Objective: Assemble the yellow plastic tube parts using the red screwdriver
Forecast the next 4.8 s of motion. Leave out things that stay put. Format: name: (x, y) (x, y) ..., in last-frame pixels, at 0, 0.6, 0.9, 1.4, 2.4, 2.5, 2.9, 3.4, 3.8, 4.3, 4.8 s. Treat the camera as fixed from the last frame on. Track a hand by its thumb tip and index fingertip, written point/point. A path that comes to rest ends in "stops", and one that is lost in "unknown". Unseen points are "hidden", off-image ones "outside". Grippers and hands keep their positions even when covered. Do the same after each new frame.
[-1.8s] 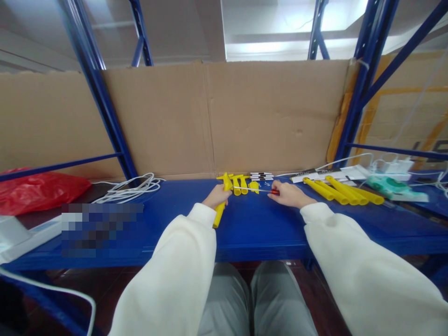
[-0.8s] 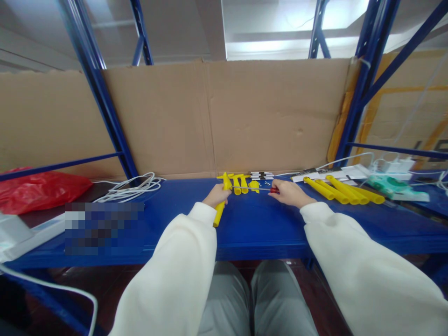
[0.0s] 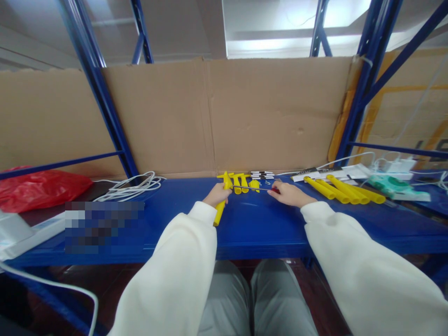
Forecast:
left hand: (230, 192)/(233, 192) (231, 192)/(234, 193) (230, 192)/(234, 193) (231, 192)/(234, 194) (232, 192)/(236, 193) (232, 192)/(236, 193) (233, 192)/(236, 193) (233, 192)/(236, 194) (232, 192)/(236, 193) (233, 192)/(237, 193) (240, 192)/(239, 195)
right hand: (269, 191)/(271, 191) (272, 194)/(275, 191) (273, 196)/(275, 192) (269, 197)/(269, 194) (247, 186)/(248, 187) (247, 186)/(248, 188) (248, 187)/(247, 188) (248, 188)/(247, 188) (247, 188)/(246, 189) (247, 185)/(245, 184) (244, 184)/(243, 187)

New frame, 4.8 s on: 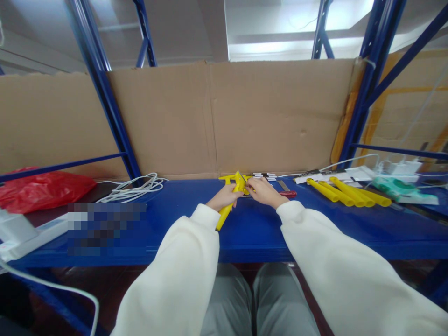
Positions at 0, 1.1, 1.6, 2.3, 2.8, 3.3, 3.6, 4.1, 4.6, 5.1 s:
yellow plastic T-shaped tube handle: (230, 201) (230, 200) (230, 200) (234, 201) (260, 192) (256, 188) (239, 178) (219, 183) (221, 189) (221, 190)
left hand: (242, 194)/(242, 197) (239, 192)/(241, 192) (240, 193)/(243, 193) (247, 191)/(248, 193) (267, 181)/(269, 183) (262, 176)/(264, 177) (247, 165)/(248, 167) (230, 180)/(234, 169) (234, 185)/(238, 174) (233, 186)/(237, 176)
right hand: (246, 186)/(245, 188) (275, 174)/(272, 175) (273, 185)/(271, 188) (285, 171)/(279, 174) (283, 175)/(278, 179) (281, 177)/(276, 182) (271, 185)/(268, 189) (267, 191)/(265, 194) (264, 189)/(264, 195) (264, 183)/(264, 191)

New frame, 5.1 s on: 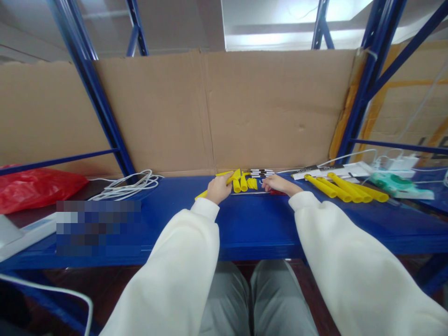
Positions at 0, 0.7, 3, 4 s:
right hand: (261, 180)/(262, 188) (260, 179)/(257, 185) (261, 181)/(260, 182) (274, 182)/(266, 178)

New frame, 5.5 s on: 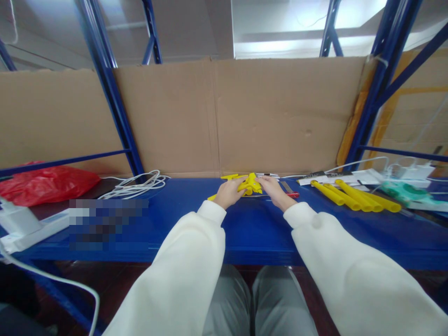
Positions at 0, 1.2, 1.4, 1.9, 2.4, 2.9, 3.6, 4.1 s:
yellow plastic T-shaped tube handle: (233, 190) (224, 185) (222, 184) (226, 187) (232, 193) (235, 198) stops
red-handled screwdriver: (272, 195) (272, 196) (271, 197) (271, 189) (273, 180) (278, 183) stops
right hand: (254, 179)/(255, 183) (275, 199)/(274, 198) (274, 200)/(274, 199) (276, 190)/(275, 190) (279, 183)/(277, 181) (285, 185)/(281, 184) stops

